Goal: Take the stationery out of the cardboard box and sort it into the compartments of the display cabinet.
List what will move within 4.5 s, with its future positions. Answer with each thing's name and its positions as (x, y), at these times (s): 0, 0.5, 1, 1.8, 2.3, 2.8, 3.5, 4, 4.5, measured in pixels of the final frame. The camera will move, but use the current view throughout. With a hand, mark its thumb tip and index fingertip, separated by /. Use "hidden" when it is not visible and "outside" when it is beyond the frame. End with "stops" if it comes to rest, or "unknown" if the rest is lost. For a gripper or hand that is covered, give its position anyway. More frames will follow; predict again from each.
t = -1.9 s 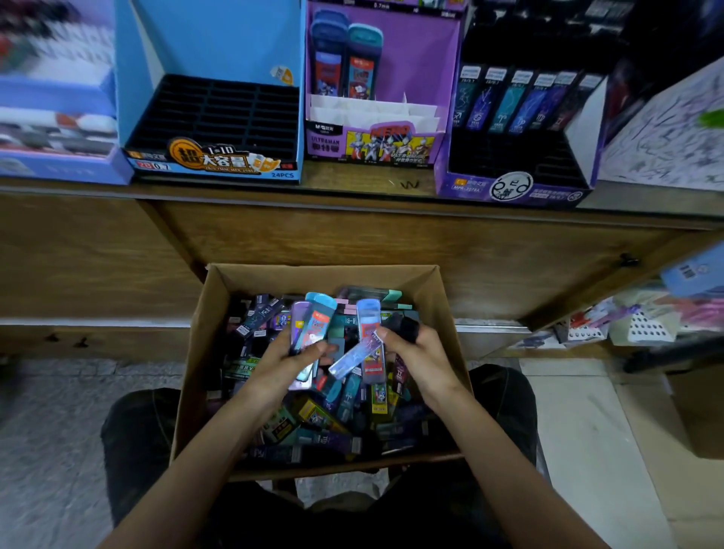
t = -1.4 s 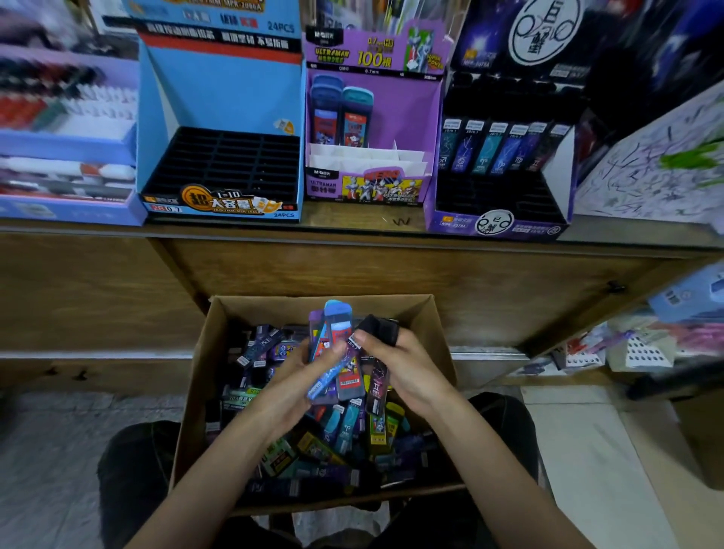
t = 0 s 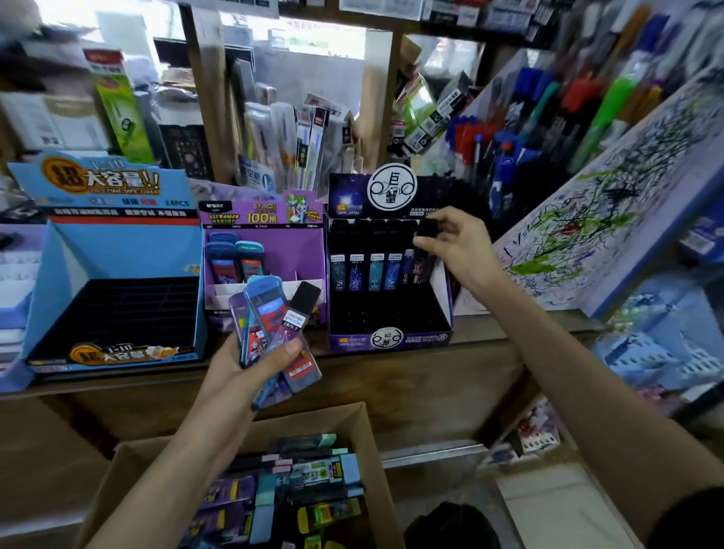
slim dark red lead case with black cap: (423, 256) (412, 272) stops
slim blue-pink lead case with black cap: (287, 337) (296, 340) (311, 343) (442, 249) (431, 264) (425, 269) stops
wide blue cartoon lead case: (283, 334) (294, 336) (308, 340) (301, 349) (291, 353) (293, 351) (234, 370) (228, 228) (244, 253)
wide teal cartoon lead case: (257, 337) (268, 339) (281, 344) (290, 338) (282, 341) (285, 337) (232, 349) (120, 358) (119, 368)
wide purple cartoon lead case: (247, 338) (257, 339) (272, 342) (278, 356) (271, 359) (273, 359) (212, 364) (111, 371) (115, 381)
left hand: (299, 352)/(284, 321) (302, 352)/(294, 323) (319, 354)/(310, 327) (296, 331)/(303, 326) (286, 334)/(294, 324) (289, 334)/(296, 322) (225, 340)/(244, 325) (109, 340)/(145, 338) (110, 349)/(145, 341)
right hand: (414, 241)/(420, 226) (408, 254)/(413, 237) (349, 291)/(344, 307) (449, 235)/(458, 221) (432, 254)/(431, 237) (443, 243)/(434, 220) (247, 353)/(250, 342) (240, 233)/(243, 220) (232, 255)/(249, 237)

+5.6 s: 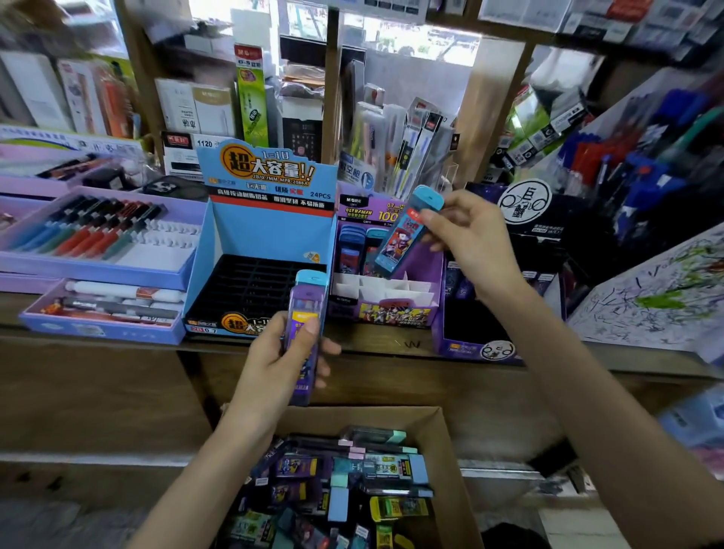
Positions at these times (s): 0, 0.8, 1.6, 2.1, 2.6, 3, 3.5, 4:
wide teal cartoon lead case: (405, 232) (379, 255) (382, 249) stops
wide purple cartoon lead case: (303, 343) (317, 340) (414, 241) (400, 262) stops
wide teal cartoon lead case: (310, 326) (332, 324) (345, 272) (366, 243) (373, 255) stops
wide yellow cartoon lead case: hidden hidden hidden hidden hidden (396, 511) (396, 511) (370, 527)
wide teal cartoon lead case: hidden hidden hidden hidden hidden (316, 540) (316, 540) outside
left hand: (315, 321)/(323, 318) (332, 316)/(345, 311) (350, 277)/(361, 268) (371, 241)/(373, 223) (365, 263)/(377, 228) (358, 296)/(363, 278) (298, 547)/(300, 508) outside/(318, 538)
right hand: (421, 215)/(423, 211) (374, 241)/(380, 259) (414, 227)/(415, 222) (408, 256)/(411, 240) (394, 315)/(388, 295) (409, 312)/(404, 295) (390, 504)/(387, 494) outside/(362, 525)

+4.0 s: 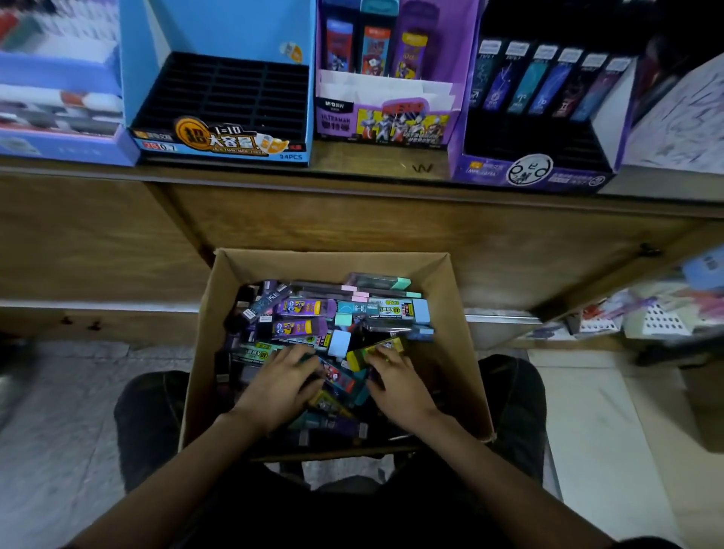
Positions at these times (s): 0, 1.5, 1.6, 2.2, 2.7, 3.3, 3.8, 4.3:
wide yellow cartoon lead case: (373, 354) (382, 363) (382, 363) (425, 346) (409, 329) (395, 297) (396, 261) (501, 19)
slim teal lead case with black cap: hidden hidden hidden hidden hidden hidden (373, 297) (365, 154)
wide yellow cartoon lead case: hidden hidden hidden hidden (395, 325) (367, 293) (369, 247) (349, 145)
wide teal cartoon lead case: (336, 377) (361, 352) (360, 352) (371, 356) (370, 335) (349, 300) (348, 248) (327, 117)
left hand: (325, 375)/(325, 361) (361, 371)/(356, 368) (362, 370)/(359, 367) (381, 377)/(349, 360) (390, 339)/(387, 333) (384, 308)/(379, 285) (385, 273)/(379, 241) (370, 166)/(362, 126)
right hand: (367, 376)/(366, 353) (369, 364)/(378, 358) (367, 367)/(378, 358) (411, 347)/(420, 333) (393, 335)/(394, 319) (388, 289)/(373, 279) (401, 224)/(393, 212) outside

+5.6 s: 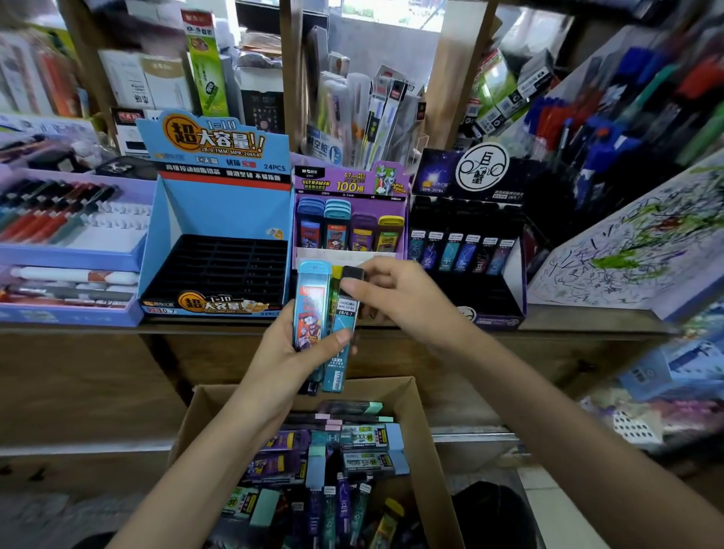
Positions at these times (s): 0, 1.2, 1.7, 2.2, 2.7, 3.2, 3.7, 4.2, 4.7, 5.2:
slim teal lead case with black cap: (342, 331) (421, 248) (416, 253) stops
wide yellow cartoon lead case: (333, 315) (342, 335) (347, 332) (382, 249) (394, 218) (386, 235) stops
wide teal cartoon lead case: (311, 316) (317, 327) (320, 326) (306, 322) (280, 329) (280, 332) (301, 327) (342, 204) (332, 221) (335, 245)
slim dark blue lead case with black cap: hidden (315, 392) (317, 393) (313, 357) (286, 359) (282, 369) (297, 367) (264, 345) (246, 349) (267, 342)
left hand: (349, 336)/(343, 300) (353, 347)/(346, 317) (357, 348)/(351, 315) (342, 340)/(334, 310) (311, 336)/(312, 315) (298, 327)/(308, 314) (315, 322)/(326, 311) (262, 313)/(273, 321) (243, 318)/(254, 326) (266, 309)/(278, 319)
right hand: (341, 280)/(344, 285) (426, 228)/(428, 217) (423, 231)/(420, 225) (401, 205)/(402, 204) (397, 186)/(397, 179) (386, 221)/(391, 209) (295, 280)/(298, 270) (349, 165)/(350, 161) (325, 196)/(323, 186) (337, 209)/(338, 188)

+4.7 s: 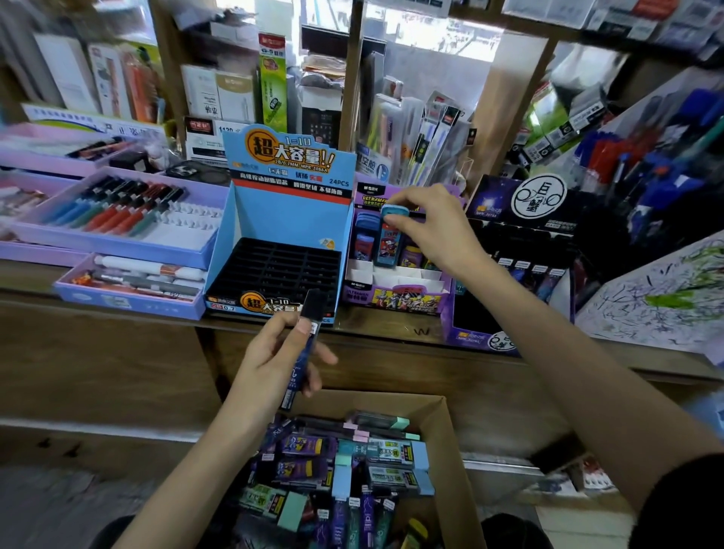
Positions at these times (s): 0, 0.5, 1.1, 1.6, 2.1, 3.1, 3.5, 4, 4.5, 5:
wide teal cartoon lead case: (390, 237) (389, 259) stops
slim dark blue lead case with black cap: (301, 351) (323, 346) (495, 275) (493, 272) (481, 277) stops
slim purple-teal lead case with black cap: hidden hidden hidden hidden hidden outside outside (367, 513) (393, 495) (401, 463)
wide yellow cartoon lead case: hidden hidden hidden hidden hidden hidden hidden (352, 541) (372, 513) (368, 468)
clear lead case with mint cap: (271, 505) (271, 505) (271, 505) (271, 505) (271, 505) (271, 505) (276, 518) (302, 512) (278, 540) (316, 520)
slim dark purple lead case with black cap: hidden hidden hidden hidden hidden hidden hidden (321, 538) (307, 544) (317, 481)
left hand: (308, 322)/(315, 330) (332, 316)/(339, 325) (464, 298)/(459, 290) (450, 314)/(438, 285) (450, 317)/(442, 283) outside/(295, 502) outside/(302, 528) outside/(315, 489) outside/(285, 512) (325, 480)/(311, 467)
right hand: (386, 213)/(385, 203) (397, 226)/(398, 206) (510, 254)/(518, 249) (503, 254)/(500, 243) (487, 257)/(495, 264) outside/(344, 537) outside (364, 535)/(368, 529) (389, 521)/(388, 508) (388, 488)/(388, 471)

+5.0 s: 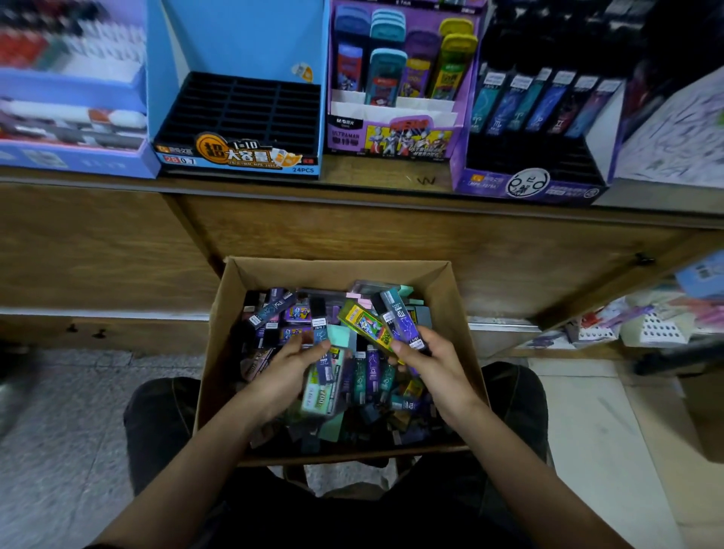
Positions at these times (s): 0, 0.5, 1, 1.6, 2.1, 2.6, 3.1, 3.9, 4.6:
slim purple-teal lead case with black cap: (404, 321) (381, 301) (398, 285) (542, 163) (573, 77) (535, 105) (568, 80) stops
slim purple lead case with black cap: hidden (362, 315) (364, 310) (393, 217) (403, 184) (401, 189) (426, 181) (505, 138) (557, 109)
wide yellow cartoon lead case: (371, 328) (345, 306) (333, 295) (354, 194) (362, 162) (359, 167) (388, 164) (420, 176) (400, 175)
clear lead case with mint cap: (325, 374) (353, 357) (344, 327) (368, 229) (379, 202) (377, 208) (400, 202) (419, 218) (400, 211)
slim dark purple lead case with black cap: (322, 343) (346, 334) (330, 296) (351, 177) (362, 143) (360, 152) (385, 155) (406, 186) (389, 178)
left hand: (330, 341)/(316, 332) (362, 297)/(361, 292) (358, 280)/(354, 270) (388, 180)/(378, 165) (401, 143)/(390, 137) (396, 148)/(388, 139) (424, 135)/(416, 122) (415, 148)/(428, 139) (397, 150)/(401, 137)
right hand: (391, 344)/(391, 330) (369, 322)/(366, 306) (399, 297)/(384, 290) (551, 165)/(560, 143) (575, 48)/(584, 31) (536, 86)/(555, 100) (459, 126)/(452, 149) (494, 145)/(501, 129) (558, 100)/(576, 88)

